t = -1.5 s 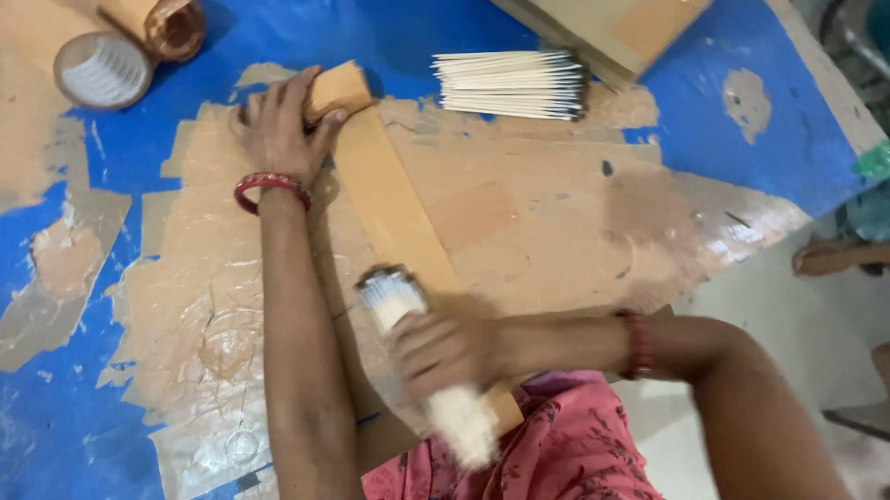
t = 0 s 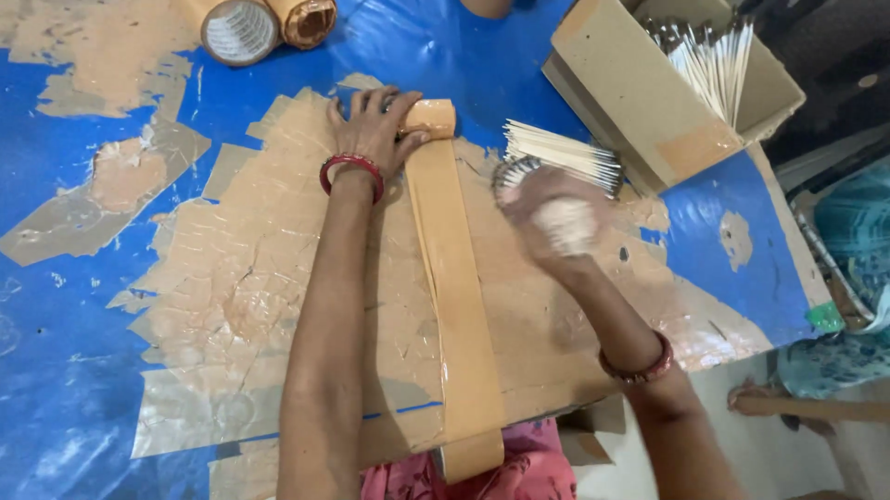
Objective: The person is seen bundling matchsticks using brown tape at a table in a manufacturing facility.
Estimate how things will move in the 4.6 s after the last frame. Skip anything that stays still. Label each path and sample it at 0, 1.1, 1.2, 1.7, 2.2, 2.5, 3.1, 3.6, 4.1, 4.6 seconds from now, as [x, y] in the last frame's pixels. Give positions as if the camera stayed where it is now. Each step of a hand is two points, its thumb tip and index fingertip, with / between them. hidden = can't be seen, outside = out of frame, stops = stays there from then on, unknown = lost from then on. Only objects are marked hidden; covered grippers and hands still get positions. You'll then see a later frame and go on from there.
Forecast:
bundle of dark-tipped matchsticks: [545, 208] [476, 206] [504, 190] [504, 410] [566, 386] [539, 384] [680, 220] [672, 216] [672, 230] [672, 230]
small rolled-up wad of brown tape: [426, 119] [422, 113] [418, 114] [414, 118] [422, 117] [426, 115] [421, 109] [419, 107] [436, 100] [433, 102]
left hand: [427, 138]/[417, 97] [422, 134]/[414, 91] [422, 133]/[412, 91] [415, 134]/[403, 93] [421, 133]/[409, 89] [427, 132]/[415, 89] [426, 130]/[410, 87] [424, 126]/[407, 84] [435, 120]/[424, 76] [435, 119]/[423, 77]
right hand: [501, 239]/[513, 237] [458, 155]/[483, 170] [486, 169]/[507, 183] [532, 471]/[534, 453] [562, 415]/[598, 438] [532, 388]/[571, 402] [601, 223]/[624, 195] [599, 221]/[647, 165] [574, 200]/[586, 164] [555, 163]/[554, 134]

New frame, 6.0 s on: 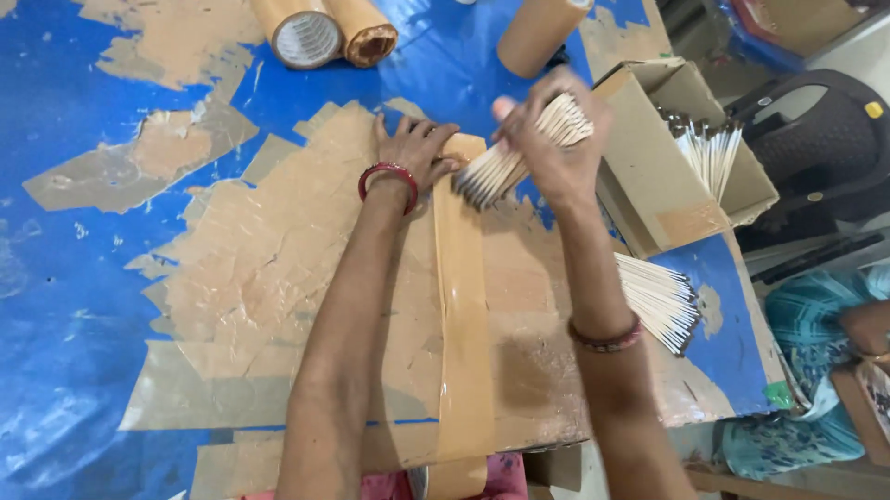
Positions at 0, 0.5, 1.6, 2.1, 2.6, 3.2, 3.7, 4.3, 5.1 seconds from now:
bundle of dark-tipped matchsticks: [521, 150] [502, 222] [514, 355] outside [551, 462] hidden hidden hidden hidden
bundle of dark-tipped matchsticks: hidden hidden hidden hidden hidden outside [640, 305] [493, 185] outside
small rolled-up wad of brown tape: [460, 150] [462, 147] [447, 174] [442, 170] [436, 165] [463, 165] [477, 147] [464, 151] [468, 151]
left hand: [453, 167]/[454, 129] [458, 163]/[456, 126] [437, 191]/[431, 157] unknown
right hand: [489, 118]/[513, 126] [498, 194]/[510, 208] [497, 348]/[511, 358] outside [493, 483]/[497, 472] outside/[562, 480] [566, 324]/[573, 323] [492, 140]/[503, 157] outside

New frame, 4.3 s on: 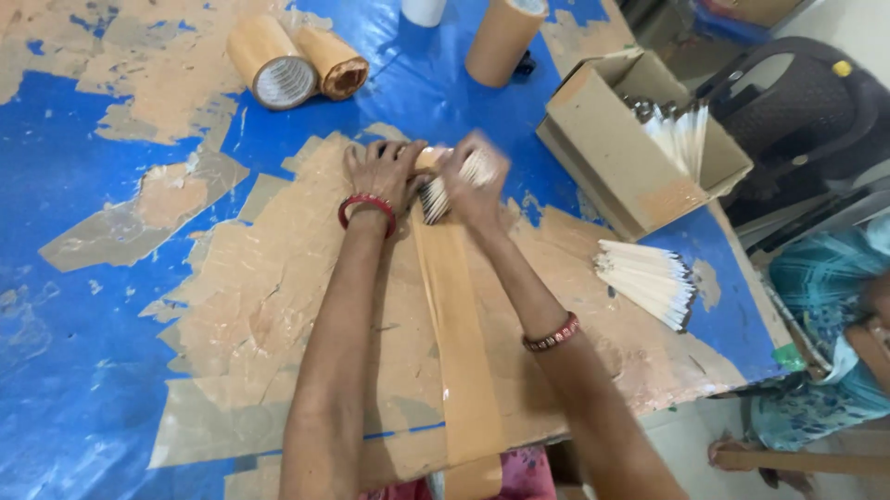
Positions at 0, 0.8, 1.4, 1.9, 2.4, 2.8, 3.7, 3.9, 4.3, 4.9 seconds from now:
bundle of dark-tipped matchsticks: [456, 183] [551, 465] [573, 373] [467, 250] [487, 306] [528, 423] [487, 318] [462, 226] [464, 182] [590, 478]
right hand: [448, 142]/[461, 156] [603, 493]/[603, 478] [535, 384]/[553, 411] [452, 220]/[470, 223] [475, 296]/[483, 306] [572, 432]/[599, 441] [461, 298]/[486, 311] [449, 206]/[461, 213] [447, 147]/[459, 162] [563, 464]/[591, 469]

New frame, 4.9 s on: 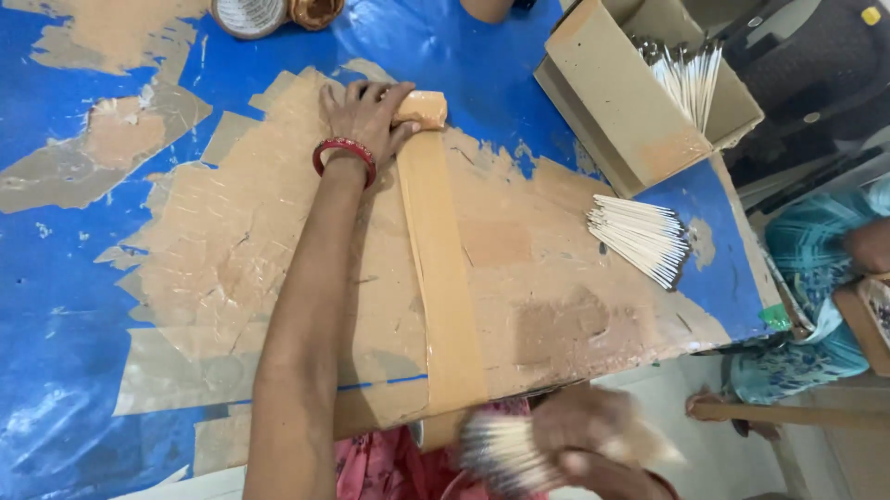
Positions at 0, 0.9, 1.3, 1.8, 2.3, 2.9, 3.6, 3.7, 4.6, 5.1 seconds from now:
bundle of dark-tipped matchsticks: [556, 447] [454, 159] [534, 125] [553, 132] [543, 172] stops
small rolled-up wad of brown tape: [419, 110] [432, 95] [432, 83] [429, 85] [438, 84] [421, 87] [481, 328] [483, 336] [475, 378] [482, 427]
left hand: [415, 123]/[407, 83] [426, 114]/[421, 70] [429, 105]/[422, 60] [429, 103]/[419, 59] [435, 102]/[428, 58] [427, 107]/[410, 66] [453, 353]/[475, 333] [451, 363]/[477, 346] [502, 393]/[492, 337] [492, 459]/[506, 405]
right hand: [527, 439]/[556, 444] [445, 136]/[456, 128] [482, 153]/[492, 113] [488, 142]/[523, 89] [481, 163]/[494, 144] [459, 214]/[481, 201] [464, 210]/[471, 201] [482, 215]/[485, 205] [494, 442]/[457, 408] [516, 485]/[499, 464]

